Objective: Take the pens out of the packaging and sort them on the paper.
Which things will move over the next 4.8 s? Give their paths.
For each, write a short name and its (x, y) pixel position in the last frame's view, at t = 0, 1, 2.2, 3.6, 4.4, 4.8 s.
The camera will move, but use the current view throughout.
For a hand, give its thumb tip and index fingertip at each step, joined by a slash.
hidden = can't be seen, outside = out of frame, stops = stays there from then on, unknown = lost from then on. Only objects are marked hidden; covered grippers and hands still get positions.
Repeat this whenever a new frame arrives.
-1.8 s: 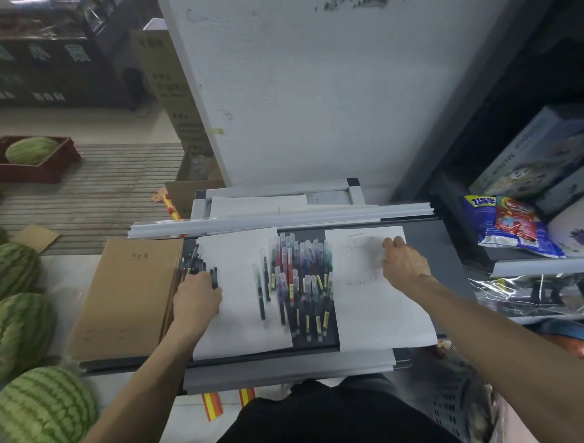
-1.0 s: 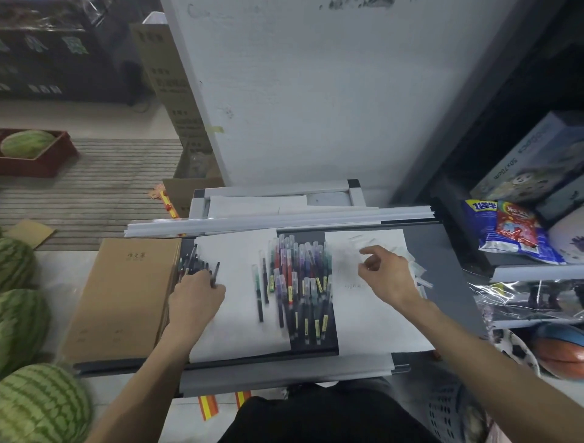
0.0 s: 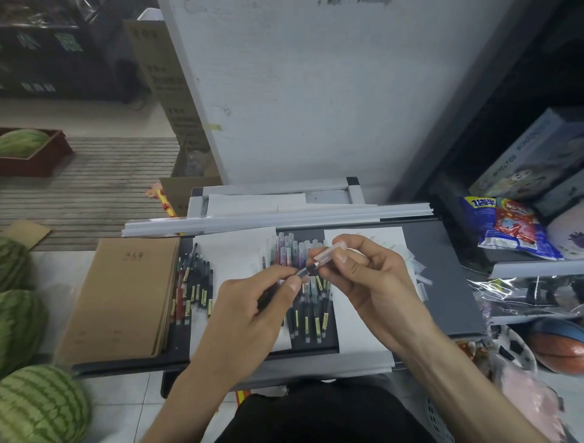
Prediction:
black gel pen: (285, 281) (296, 278) (347, 301) (335, 298) hidden hidden
clear pen cap: (329, 253) (312, 259) (346, 277) (334, 274) hidden hidden
black gel pen: hidden hidden hidden (249, 301) (315, 287) (313, 291)
left hand: (293, 280)/(304, 288) (300, 277)/(313, 292) (214, 290)/(210, 290) (252, 306)/(249, 311) (309, 281)/(317, 294) (306, 280)/(314, 294)
right hand: (338, 255)/(333, 250) (315, 258)/(307, 258) (340, 274)/(353, 294) (410, 253)/(407, 254) (351, 263)/(340, 249) (352, 261)/(345, 250)

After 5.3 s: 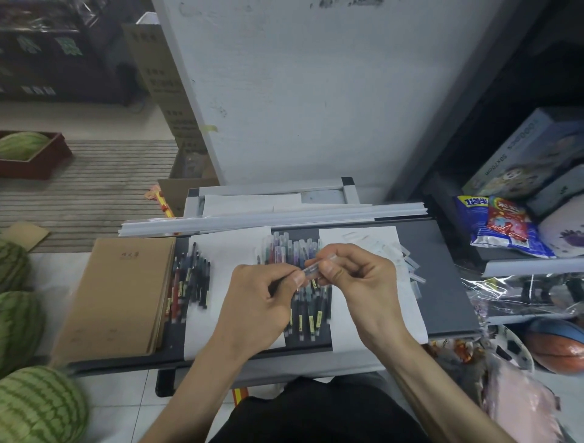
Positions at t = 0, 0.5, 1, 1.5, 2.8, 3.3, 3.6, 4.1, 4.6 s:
black gel pen: (292, 279) (311, 298) (338, 309) stops
clear pen cap: (319, 266) (328, 279) (333, 284) (337, 289) (337, 289) hidden hidden hidden hidden
black gel pen: hidden hidden hidden hidden (266, 268) (280, 265) (285, 272) (293, 277) (285, 279)
clear pen cap: hidden hidden hidden hidden (334, 254) (339, 264) (326, 279) (323, 282) (315, 282)
left hand: (297, 271)/(302, 296) (305, 291)/(303, 305) (210, 283)/(208, 283) (203, 284)/(200, 282) (271, 269)/(278, 281) (300, 276)/(292, 300) (304, 285)/(307, 295) (299, 286)/(301, 296) (299, 289)/(301, 295)
right hand: (323, 264)/(319, 258) (324, 276)/(324, 286) (332, 280)/(344, 301) (369, 265)/(372, 266) (340, 252)/(339, 253) (332, 267)/(322, 259) (318, 285)/(311, 278) (315, 285)/(305, 283) (309, 284)/(307, 283)

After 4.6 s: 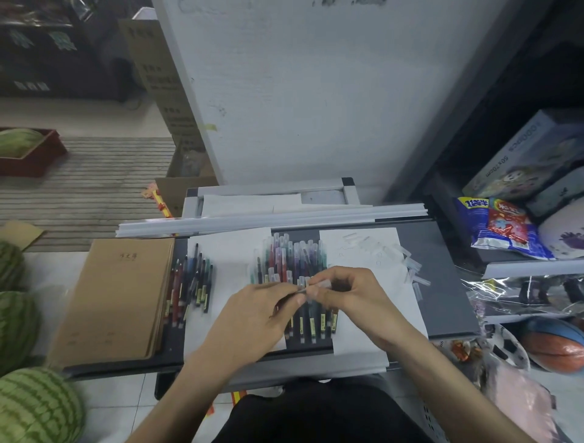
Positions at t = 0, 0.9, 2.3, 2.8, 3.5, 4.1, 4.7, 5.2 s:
black gel pen: (297, 293) (348, 305) (344, 308) (344, 308) (344, 308) hidden hidden hidden
clear pen cap: (318, 286) (348, 282) (343, 283) hidden hidden hidden hidden hidden
black gel pen: hidden hidden (241, 282) (278, 285) (272, 282) (296, 286) (307, 277) (321, 295)
clear pen cap: hidden hidden (371, 254) (323, 270) (330, 264) (321, 281) (324, 265) (326, 272)
left hand: (302, 293)/(303, 299) (205, 281)/(199, 279) (238, 284)/(244, 281) (289, 284)/(300, 280) (286, 279)/(295, 268) (293, 282)/(301, 277) (314, 277)/(322, 264) (222, 289)/(224, 283)
right hand: (312, 288)/(310, 287) (346, 269)/(350, 280) (369, 256)/(366, 256) (332, 268)/(320, 265) (334, 272)/(325, 266) (322, 286)/(314, 291) (314, 269)/(312, 290) (320, 269)/(332, 291)

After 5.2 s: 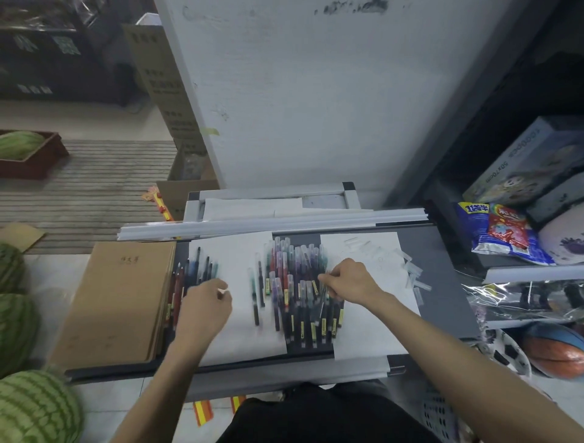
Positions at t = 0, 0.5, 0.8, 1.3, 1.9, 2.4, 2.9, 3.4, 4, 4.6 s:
green gel pen: (214, 273) (214, 274) (218, 274) (246, 268) (279, 275) (322, 272) (313, 284) (314, 289) (328, 307) (347, 308)
clear pen cap: hidden hidden hidden hidden hidden (343, 254) (322, 268) (317, 271) (340, 276) hidden
left hand: (223, 292)/(225, 287) (212, 286)/(208, 285) (213, 288)/(209, 294) (245, 275)/(240, 280) (273, 284)/(270, 295) (299, 274)/(299, 297) (298, 274)/(303, 303) (303, 279)/(311, 309) (257, 304)/(261, 309) (211, 288)/(206, 294)
right hand: (321, 273)/(333, 295) (313, 271)/(332, 286) (320, 269)/(336, 286) (410, 265)/(413, 262) (416, 265)/(419, 270) (348, 251)/(342, 254) (335, 265)/(328, 266) (324, 268)/(322, 271) (331, 279)/(338, 296) (343, 286)/(361, 302)

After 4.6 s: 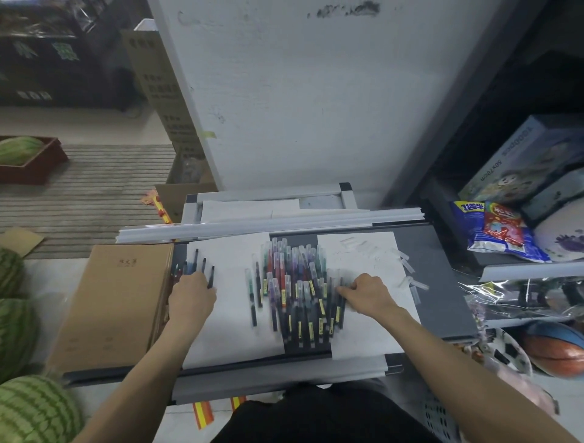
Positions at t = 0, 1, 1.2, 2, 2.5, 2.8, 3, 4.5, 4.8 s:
black gel pen: (211, 278) (264, 290) (268, 289) (299, 299) (307, 285) (312, 282) (330, 275) hidden hidden
clear pen cap: hidden hidden (385, 270) (333, 288) (332, 270) (332, 262) (342, 251) hidden hidden
black gel pen: hidden (204, 281) (204, 281) (204, 281) (204, 281) (204, 281) (204, 281) (205, 270) (231, 263)
left hand: (209, 289)/(204, 295) (263, 295)/(261, 301) (263, 294)/(267, 306) (304, 295)/(308, 309) (309, 279)/(311, 301) (316, 276)/(322, 297) (280, 283)/(284, 298) (200, 287)/(199, 292) (231, 275)/(227, 273)
right hand: (340, 286)/(358, 301) (407, 279)/(403, 274) (386, 270)/(385, 274) (329, 286)/(325, 287) (323, 275)/(323, 286) (325, 267)/(322, 279) (340, 252)/(337, 262) (384, 267)/(386, 273) (410, 266)/(416, 268)

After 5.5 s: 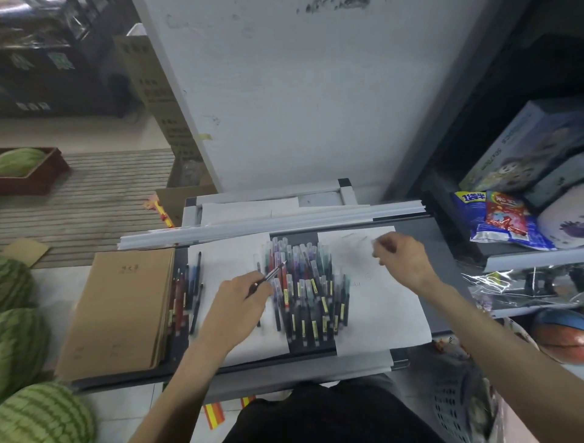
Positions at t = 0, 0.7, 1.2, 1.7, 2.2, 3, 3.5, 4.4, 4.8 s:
black gel pen: (262, 281) (271, 283) (268, 284) (270, 290) (288, 289) (346, 304) stops
clear pen cap: (375, 246) (323, 264) (334, 250) (315, 270) (307, 276) (346, 282) stops
black gel pen: (196, 308) (196, 308) (196, 308) (196, 308) (196, 308) (196, 308) (196, 308) (202, 293) (227, 271)
left hand: (266, 283)/(265, 299) (279, 281)/(285, 284) (274, 280)/(282, 281) (277, 287)/(285, 292) (287, 287)/(290, 302) (233, 280)/(237, 291) (250, 280)/(243, 280) (201, 294)/(199, 305) (233, 272)/(241, 276)
right hand: (375, 245)/(376, 249) (324, 265)/(314, 262) (335, 246)/(327, 262) (319, 271)/(311, 271) (309, 278)/(302, 280) (346, 272)/(345, 268) (388, 258)/(375, 242) (367, 248)/(359, 239) (335, 252)/(323, 245)

